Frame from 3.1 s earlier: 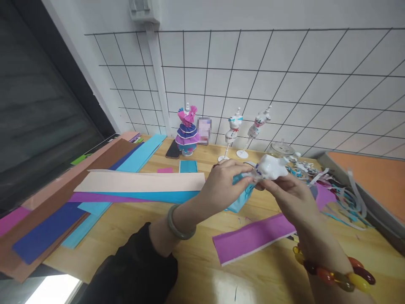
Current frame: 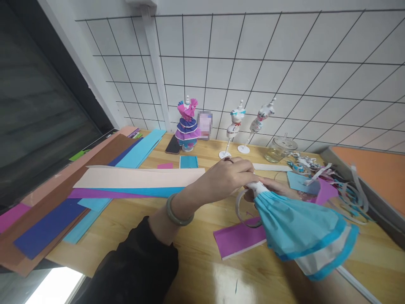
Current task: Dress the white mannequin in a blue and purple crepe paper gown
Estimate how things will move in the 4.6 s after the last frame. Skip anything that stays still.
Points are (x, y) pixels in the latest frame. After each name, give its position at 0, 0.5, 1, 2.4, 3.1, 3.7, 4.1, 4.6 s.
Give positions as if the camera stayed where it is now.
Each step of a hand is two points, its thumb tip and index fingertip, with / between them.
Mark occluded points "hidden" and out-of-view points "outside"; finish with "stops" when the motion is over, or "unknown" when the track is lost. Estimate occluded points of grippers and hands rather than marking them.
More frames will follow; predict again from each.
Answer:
white mannequin with blue skirt: (283, 215) (253, 210) (252, 180) (241, 179) (244, 190) (246, 198) (252, 202) (255, 202)
left hand: (251, 179)/(252, 182) (251, 178)/(252, 181) (258, 181)/(248, 168) (248, 174)/(248, 164) (254, 183)/(258, 171) (258, 188)/(263, 185) (259, 193)/(265, 187) (262, 180)/(257, 190)

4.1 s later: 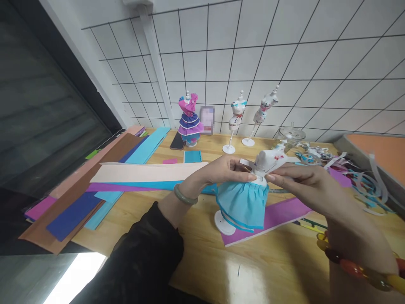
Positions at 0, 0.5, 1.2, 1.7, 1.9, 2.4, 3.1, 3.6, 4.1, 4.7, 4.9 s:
white mannequin with blue skirt: (252, 191) (254, 190) (257, 179) (258, 174) (257, 172) (253, 169) (245, 167) (241, 172) (243, 175) (243, 179) (243, 179)
thin tape roll: (278, 187) (279, 190) (280, 192) (278, 191) (275, 189) hidden hidden hidden hidden (272, 179) (273, 183)
left hand: (258, 181)/(265, 176) (260, 168)/(257, 179) (259, 168)/(255, 173) (267, 183)/(253, 168) (269, 181)/(253, 167) (257, 174)/(251, 167) (252, 167)/(246, 162) (251, 162)/(244, 156) (256, 165)/(248, 157) (256, 170)/(253, 161) (255, 170)/(253, 161)

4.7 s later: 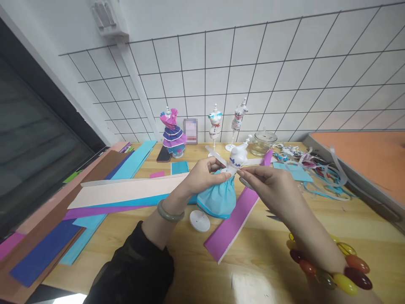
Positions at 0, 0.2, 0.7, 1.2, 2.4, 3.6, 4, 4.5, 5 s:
white mannequin with blue skirt: (223, 185) (224, 185) (228, 193) (225, 184) (217, 170) (201, 168) (203, 172) (211, 180) (215, 187)
thin tape roll: (248, 182) (249, 186) (255, 197) (248, 192) hidden (214, 184) (215, 194) (220, 207) (221, 211)
black and yellow thread snips: (275, 217) (275, 217) (275, 217) (275, 217) (275, 217) hidden (283, 219) (260, 201) (255, 202)
white tape backing strip: (217, 155) (216, 156) (223, 162) (230, 168) hidden (226, 188) (226, 197) (234, 205) (235, 211)
left hand: (233, 175)/(231, 167) (233, 175)/(231, 167) (233, 178)/(235, 174) (226, 160)/(226, 172) (225, 169)/(227, 160) (213, 170)/(219, 162) (217, 177)/(222, 170) (225, 186)/(230, 182) (228, 193)/(232, 193)
right hand: (241, 173)/(237, 176) (239, 172)/(237, 173) (239, 177)/(243, 187) (237, 172)/(243, 182) unknown

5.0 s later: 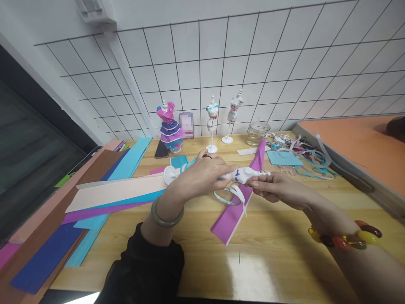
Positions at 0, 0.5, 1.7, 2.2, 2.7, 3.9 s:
white mannequin with blue skirt: (218, 175) (220, 175) (219, 169) (223, 169) (227, 170) (245, 194)
thin tape roll: (228, 195) (229, 193) (231, 194) (327, 192) (311, 197) (311, 197)
black and yellow thread snips: (256, 186) (252, 188) (255, 189) (351, 197) (293, 206) hidden
white tape backing strip: (239, 194) (239, 196) (241, 193) (330, 200) (293, 212) hidden
left hand: (232, 178)/(235, 179) (231, 181)/(234, 181) (231, 171)/(236, 164) (235, 160)/(233, 148) (238, 156)/(236, 146) (259, 172)/(265, 171)
right hand: (249, 184)/(247, 191) (249, 186)/(246, 192) (258, 186)/(256, 196) (351, 199)/(342, 205) (297, 211)/(296, 207) (258, 174)/(259, 172)

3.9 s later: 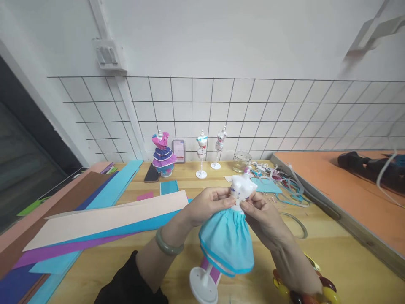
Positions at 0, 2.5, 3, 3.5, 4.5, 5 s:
white mannequin with blue skirt: (231, 224) (225, 193) (225, 197) stops
purple crepe strip with white edge: (212, 270) hidden hidden (339, 292) (299, 274) (265, 265)
left hand: (241, 203)/(247, 200) (226, 190)/(221, 171) (226, 198)/(213, 168) (254, 236)/(275, 274) (242, 254)/(239, 256) (234, 249)/(234, 230)

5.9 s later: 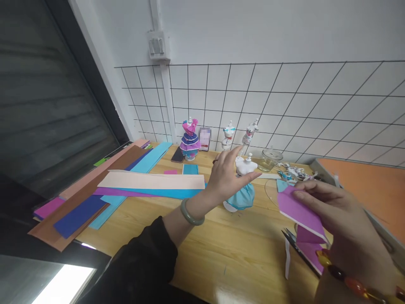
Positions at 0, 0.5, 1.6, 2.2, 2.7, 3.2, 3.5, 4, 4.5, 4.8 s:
white mannequin with blue skirt: (242, 187) (239, 183) (233, 185) (230, 185) (235, 185) (236, 188) (237, 190) stops
purple crepe strip with white edge: (305, 221) (299, 217) (274, 218) (271, 215) (273, 212) (265, 208) stops
left hand: (259, 175)/(244, 148) (254, 164)/(255, 158) (256, 165)/(265, 161) (236, 184)/(237, 169) (242, 174)/(237, 157) (243, 174)/(236, 155) (245, 175)/(238, 157) stops
right hand: (291, 189)/(294, 193) (283, 184)/(285, 186) (240, 188)/(240, 191) (240, 188)/(240, 192) (249, 182)/(250, 187) (245, 178)/(247, 182) (246, 177)/(249, 181) stops

